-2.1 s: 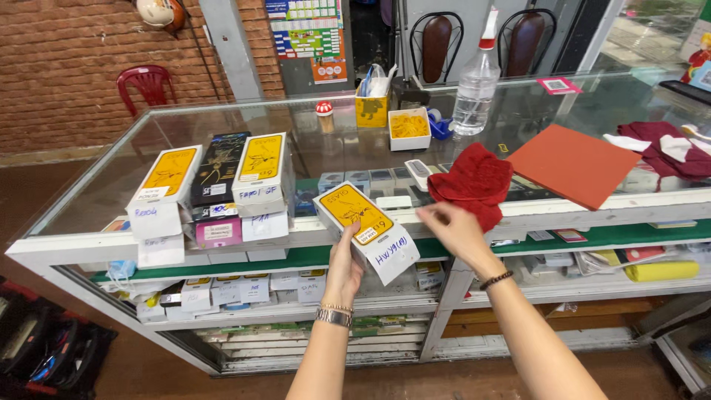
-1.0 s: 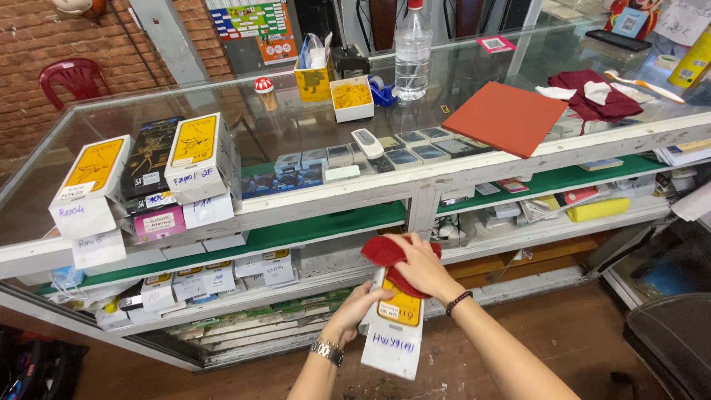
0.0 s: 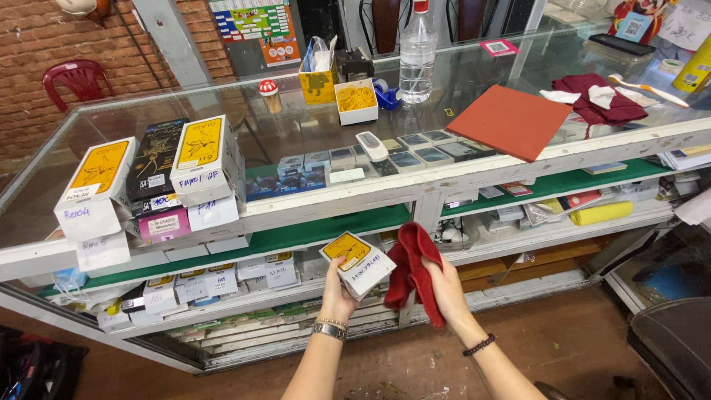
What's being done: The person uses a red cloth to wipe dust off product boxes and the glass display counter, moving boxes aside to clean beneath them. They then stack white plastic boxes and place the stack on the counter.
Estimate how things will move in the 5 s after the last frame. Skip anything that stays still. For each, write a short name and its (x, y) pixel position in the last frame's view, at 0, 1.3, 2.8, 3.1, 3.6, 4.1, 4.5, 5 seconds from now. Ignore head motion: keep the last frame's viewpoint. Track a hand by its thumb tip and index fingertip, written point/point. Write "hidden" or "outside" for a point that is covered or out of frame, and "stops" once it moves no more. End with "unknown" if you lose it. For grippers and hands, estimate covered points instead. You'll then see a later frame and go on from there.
white box with yellow label: (355, 263) (371, 280) (326, 250) (336, 259) (331, 256) (336, 239) (322, 192) (323, 154)
red cloth: (413, 270) (384, 244) (357, 268) (376, 276) (413, 186) (411, 138) stops
stack of white-sleeved screen protectors: hidden hidden hidden hidden hidden hidden (371, 255) (392, 238)
left hand: (344, 260)/(356, 255) (363, 268)/(355, 261) (309, 247)/(339, 237) (305, 255)/(323, 248) (297, 253)/(325, 247) (328, 234)/(291, 231) (318, 193)/(278, 180) (277, 157)/(260, 152)
right hand: (414, 263)/(404, 258) (385, 245)/(383, 224) (360, 289)/(351, 260) (382, 289)/(370, 259) (427, 190)/(421, 165) (380, 262)/(357, 270) (386, 241)/(378, 241) (420, 230)/(422, 215)

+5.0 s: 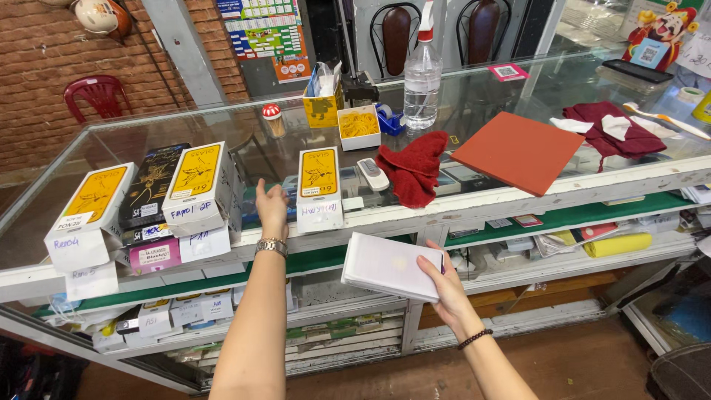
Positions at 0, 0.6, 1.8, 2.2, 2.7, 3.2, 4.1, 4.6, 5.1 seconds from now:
stack of white-sleeved screen protectors: (393, 268) (372, 319) (374, 334) (374, 333) (375, 335) (371, 338) (374, 310) (373, 319) (363, 320)
left hand: (278, 180)/(262, 174) (351, 293)/(399, 305) (360, 327)/(369, 314) (367, 333)/(372, 317) (366, 338)/(372, 318) (361, 340)/(367, 320) (358, 315)/(365, 302) (353, 323)/(361, 305) (348, 315)/(360, 303)
right hand: (421, 261)/(425, 244) (378, 286)/(364, 253) (378, 282)/(381, 279) (386, 273)/(389, 275) (392, 258)/(393, 263) (394, 265)/(381, 246) (395, 297)/(397, 286) (394, 315)/(395, 299) (371, 320)/(374, 297)

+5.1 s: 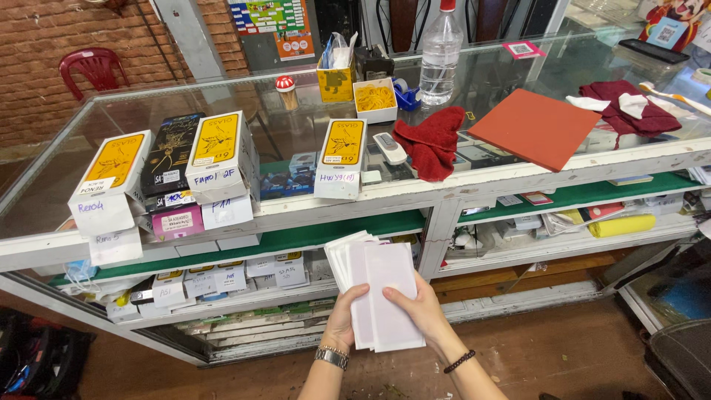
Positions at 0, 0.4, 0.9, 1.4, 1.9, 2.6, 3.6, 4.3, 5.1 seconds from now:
stack of white-sleeved screen protectors: (377, 291) (384, 287) (394, 284) (387, 280) (382, 280) (387, 277) (389, 262) (418, 146) (442, 141)
left hand: (362, 287)/(372, 277) (353, 290)/(367, 280) (358, 287)/(369, 283) (360, 281)/(368, 276) (362, 268)/(368, 261) (367, 269)/(373, 263) (381, 254)/(385, 247) (351, 225)/(358, 216) (328, 223)/(336, 216)
right hand: (386, 290)/(388, 269) (417, 277)/(426, 250) (419, 272)/(413, 267) (420, 268)/(411, 264) (404, 273)/(395, 268) (408, 268)/(399, 267) (405, 255)/(390, 246) (419, 147)/(422, 137) (435, 147)/(438, 133)

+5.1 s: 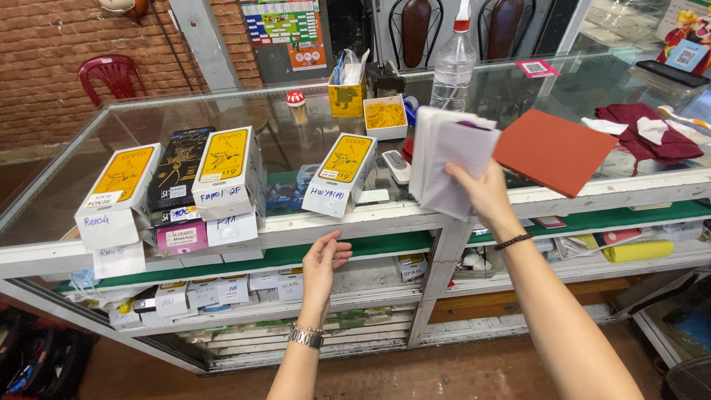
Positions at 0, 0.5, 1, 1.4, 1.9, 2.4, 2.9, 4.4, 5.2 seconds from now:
red cloth: (408, 149) (408, 149) (408, 149) (450, 160) (519, 263) (437, 272) (441, 278) (458, 158) (458, 158)
stack of white-sleeved screen protectors: (452, 162) (468, 165) (396, 275) (362, 280) (361, 276) (365, 270) (381, 264) (407, 267) (398, 292)
left hand: (334, 240)/(342, 233) (336, 241)/(345, 235) (388, 256)/(391, 245) (352, 262)/(354, 252) (349, 259)/(354, 250) (350, 249)/(364, 248) (363, 247)/(381, 242) (374, 269)/(387, 264) (375, 285)/(390, 281)
right hand: (446, 168)/(449, 154) (467, 173)/(471, 159) (399, 258)/(395, 246) (450, 173)/(444, 153) (506, 248)/(491, 238) (439, 264)/(449, 250) (449, 294)/(459, 267) (440, 255)/(436, 247) (416, 290)/(412, 273)

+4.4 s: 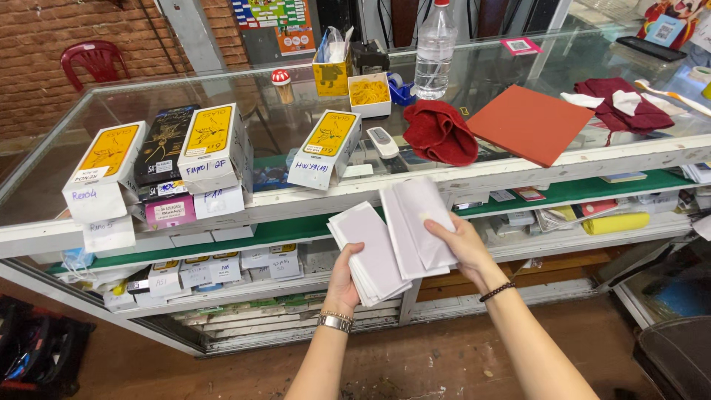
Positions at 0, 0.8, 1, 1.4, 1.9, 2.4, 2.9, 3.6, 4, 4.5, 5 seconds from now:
stack of white-sleeved screen protectors: (392, 240) (384, 264) (381, 256) (388, 248) (384, 245) (378, 251) (378, 256) (387, 268) (397, 273) (390, 265) (391, 267)
left hand: (361, 244)/(374, 240) (362, 259)/(377, 256) (355, 255)/(367, 252) (354, 248)/(366, 246) (353, 238)/(363, 237) (359, 240)/(367, 238) (358, 245)/(369, 245) (353, 246)/(360, 239) (357, 261)/(374, 262) (361, 259)/(374, 257) (354, 252)/(365, 256)
right hand: (423, 227)/(420, 220) (400, 261)/(397, 247) (425, 239)/(423, 228) (421, 236)/(416, 229) (418, 233)/(409, 230) (406, 245)/(397, 242) (407, 252)/(397, 248) (423, 272)/(412, 262) (433, 257)/(420, 251) (422, 257)/(414, 250) (423, 260)/(412, 255)

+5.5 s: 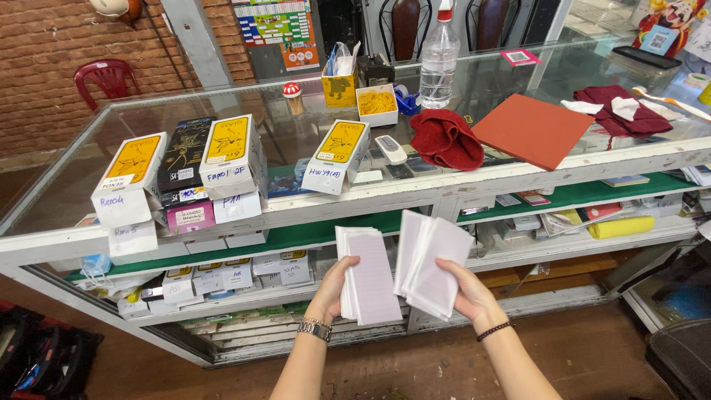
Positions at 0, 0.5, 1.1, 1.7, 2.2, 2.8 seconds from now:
stack of white-sleeved screen protectors: (400, 270) (398, 268) (395, 271) (390, 275) (390, 277) (398, 153)
left hand: (357, 256)/(369, 258) (357, 258)/(365, 255) (367, 262)/(371, 256) (353, 253)/(367, 254) (368, 241)/(373, 242) (388, 151)/(374, 135)
right hand: (437, 263)/(427, 258) (441, 264)/(430, 260) (426, 270)/(418, 261) (412, 274)/(404, 266) (398, 273)/(388, 268) (399, 162)/(405, 127)

